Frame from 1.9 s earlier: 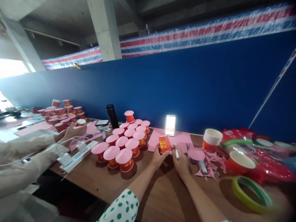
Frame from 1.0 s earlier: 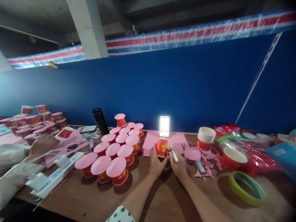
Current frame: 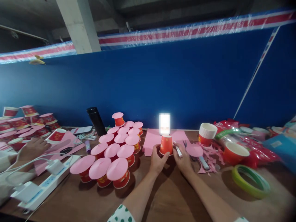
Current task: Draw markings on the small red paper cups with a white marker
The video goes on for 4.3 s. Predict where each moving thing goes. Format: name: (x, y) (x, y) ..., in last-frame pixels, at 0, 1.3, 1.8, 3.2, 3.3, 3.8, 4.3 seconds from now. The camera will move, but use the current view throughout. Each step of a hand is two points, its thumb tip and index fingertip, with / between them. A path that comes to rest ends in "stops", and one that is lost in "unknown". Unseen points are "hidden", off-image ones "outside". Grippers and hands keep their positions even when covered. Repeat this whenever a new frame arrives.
left hand: (168, 152)/(161, 145) (169, 153)/(164, 145) (169, 153)/(165, 145) (167, 149)/(163, 143) (166, 149)/(163, 142) (167, 150)/(163, 144) (158, 146)/(159, 143)

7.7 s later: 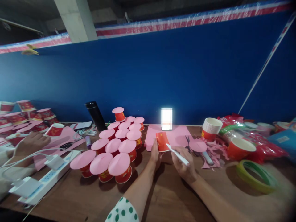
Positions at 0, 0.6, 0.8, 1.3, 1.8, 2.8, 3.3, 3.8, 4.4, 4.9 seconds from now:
white marker: (178, 155) (177, 155) (177, 155) (176, 156) (176, 156) (175, 156) (176, 156) (179, 154) (181, 152) (183, 150)
right hand: (174, 153)/(172, 149) (174, 153)/(172, 150) (173, 153)/(171, 151) (172, 154)/(170, 152) (172, 155)/(169, 153) (172, 155)/(169, 153) (173, 154)/(170, 152) (175, 152)/(173, 150) (177, 150)/(175, 149) (179, 148)/(177, 147)

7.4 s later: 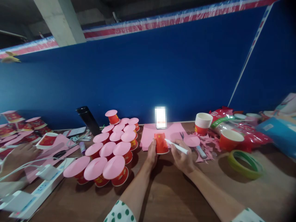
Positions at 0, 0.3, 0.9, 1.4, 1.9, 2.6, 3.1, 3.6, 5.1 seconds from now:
white marker: (177, 146) (177, 146) (177, 146) (177, 146) (176, 146) (177, 145) (173, 151) (172, 151) (171, 151)
right hand: (173, 145)/(171, 143) (173, 145)/(171, 143) (173, 144)/(171, 143) (173, 144)/(171, 143) (173, 144)/(171, 144) (174, 143)/(172, 143) (170, 149)/(168, 147) (169, 150)/(166, 147) (168, 151)/(165, 148)

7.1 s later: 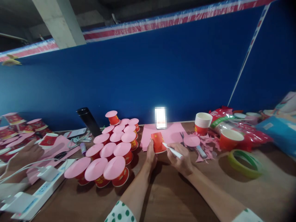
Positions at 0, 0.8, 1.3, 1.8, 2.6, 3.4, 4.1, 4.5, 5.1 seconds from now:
right hand: (170, 149)/(167, 148) (169, 149)/(167, 148) (170, 148)/(168, 147) (169, 149)/(168, 149) (167, 152)/(164, 150) (167, 154)/(162, 150) stops

